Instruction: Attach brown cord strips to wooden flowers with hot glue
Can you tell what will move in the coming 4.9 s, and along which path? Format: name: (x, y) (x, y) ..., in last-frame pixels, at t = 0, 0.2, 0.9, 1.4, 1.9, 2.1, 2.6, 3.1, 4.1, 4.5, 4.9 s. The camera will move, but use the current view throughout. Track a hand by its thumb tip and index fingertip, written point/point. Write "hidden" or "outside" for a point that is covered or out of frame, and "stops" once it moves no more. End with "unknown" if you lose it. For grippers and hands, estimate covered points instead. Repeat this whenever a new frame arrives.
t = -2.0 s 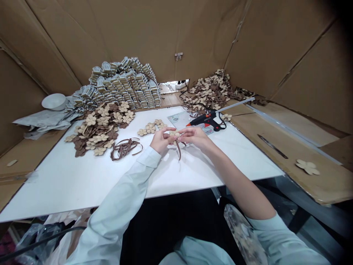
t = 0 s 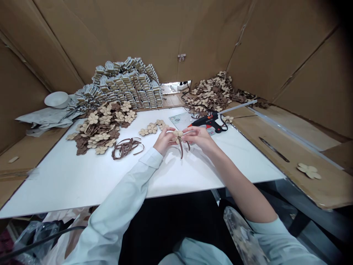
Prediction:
wooden flower with brown cord attached: (178, 136) (178, 136) (175, 136) (192, 93) hidden hidden hidden hidden hidden hidden hidden
brown cord strip: hidden hidden hidden hidden hidden (135, 142) (144, 145) (171, 130) (165, 135) stops
left hand: (178, 135)/(174, 130) (180, 136)/(175, 133) (168, 126)/(168, 125) (144, 121)/(145, 128) (127, 121)/(129, 125) (124, 121)/(125, 124) (134, 117)/(136, 120) (173, 139)/(171, 132) (165, 133)/(161, 126) (168, 133)/(167, 131) (165, 129)/(165, 129)
right hand: (181, 138)/(183, 133) (182, 139)/(183, 133) (178, 138)/(180, 134) (193, 89)/(197, 84) (174, 139)/(171, 141) (174, 138)/(173, 141) (151, 146)/(151, 147) (169, 123)/(170, 125) (167, 136)/(167, 137) stops

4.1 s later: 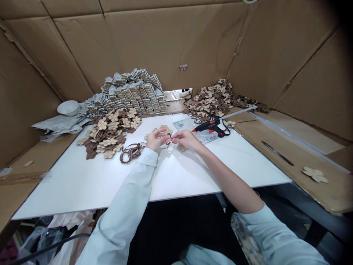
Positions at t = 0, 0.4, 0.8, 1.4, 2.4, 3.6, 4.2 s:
brown cord strip: (170, 139) (171, 141) (169, 140) (172, 143) (168, 140) (169, 149) hidden
left hand: (170, 137)/(166, 131) (173, 138)/(171, 135) (170, 134)/(170, 134) (171, 133)/(170, 132) (165, 130)/(166, 133) (173, 137)/(170, 143) (183, 152)/(185, 153)
right hand: (172, 140)/(172, 141) (172, 142)/(173, 145) (171, 142)/(171, 144) (168, 139)/(169, 144) (167, 144)/(168, 144) (208, 134)/(210, 137) (211, 130)/(216, 129)

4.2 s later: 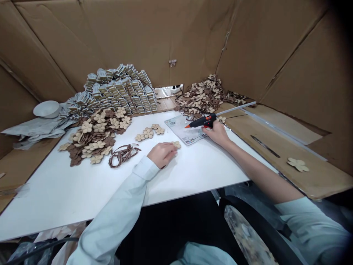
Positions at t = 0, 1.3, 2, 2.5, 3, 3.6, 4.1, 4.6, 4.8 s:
black and orange hot glue gun: (204, 121) (191, 125) (192, 124) (192, 125) (190, 127) (189, 128) (189, 127) (189, 127) (196, 121)
right hand: (202, 128)/(207, 126) (193, 131)/(193, 126) (194, 130)/(196, 126) (194, 131)/(195, 126) (193, 132)/(193, 128) (192, 133)/(193, 128) (192, 133)/(193, 129) (192, 132)/(192, 127) (196, 127)/(199, 120)

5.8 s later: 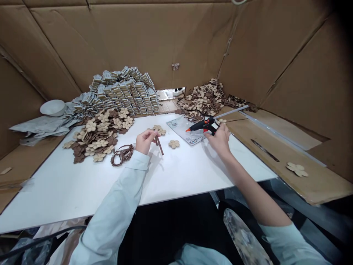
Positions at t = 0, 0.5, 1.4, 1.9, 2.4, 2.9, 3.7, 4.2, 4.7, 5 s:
light wooden flower: (174, 144) (174, 144) (174, 144) (174, 143) (170, 143) (169, 134) (170, 138) stops
brown cord strip: (159, 143) (160, 144) (191, 131) (191, 130) (188, 130) (179, 138) (178, 141) (178, 146) stops
left hand: (158, 131)/(158, 135) (159, 132)/(159, 136) (163, 135)/(165, 137) (173, 141)/(172, 141) (169, 144)/(166, 141) (168, 136)/(168, 131) (169, 135)/(171, 137) (168, 135)/(171, 132) (169, 134)/(171, 132) (167, 131)/(171, 131)
right hand: (206, 132)/(217, 122) (156, 137)/(155, 143) (187, 124)/(185, 126) (189, 122)/(187, 124) (186, 125)/(184, 127) (174, 135)/(174, 137) (175, 138)/(175, 140) (172, 144)/(173, 145) (173, 144)/(172, 144) (173, 142)/(173, 142)

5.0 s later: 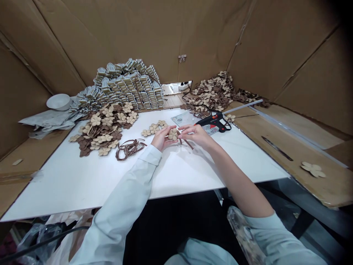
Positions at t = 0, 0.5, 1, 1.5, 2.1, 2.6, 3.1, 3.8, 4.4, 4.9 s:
brown cord strip: (184, 141) (183, 141) (184, 142) (182, 141) (180, 140) (176, 139) (176, 139) stops
left hand: (172, 126)/(177, 127) (175, 128)/(179, 126) (182, 134)/(180, 127) (177, 131)/(175, 124) (177, 131)/(175, 125) (177, 130)/(174, 125) (177, 130)/(174, 126) (179, 133)/(177, 127) stops

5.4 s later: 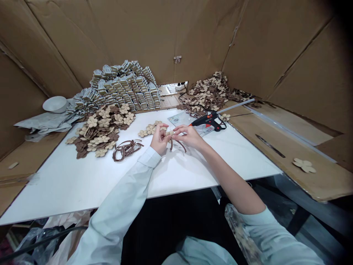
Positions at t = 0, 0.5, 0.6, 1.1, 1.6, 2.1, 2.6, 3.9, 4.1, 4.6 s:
light wooden flower: (169, 135) (170, 135) (171, 135) (167, 137) (166, 140) (167, 140) (168, 141) (185, 99) (180, 102) (170, 110)
brown cord strip: (174, 141) (174, 141) (175, 140) (172, 142) (171, 145) (172, 145) (172, 146) (179, 96) (178, 100) (173, 110)
left hand: (176, 136)/(168, 127) (175, 136)/(165, 129) (175, 135)/(166, 128) (171, 136)/(164, 130) (171, 139)/(164, 132) (172, 139)/(165, 134) (171, 140)/(168, 133) (142, 123)/(145, 126) (139, 120)/(143, 123) (136, 122)/(137, 128)
right hand: (172, 137)/(173, 138) (173, 137)/(175, 140) (173, 136)/(175, 139) (170, 138)/(172, 142) (168, 141)/(170, 143) (170, 143)/(171, 144) (171, 144)/(172, 145) (186, 88)/(182, 94) (161, 123)/(159, 123) (150, 136)/(149, 135)

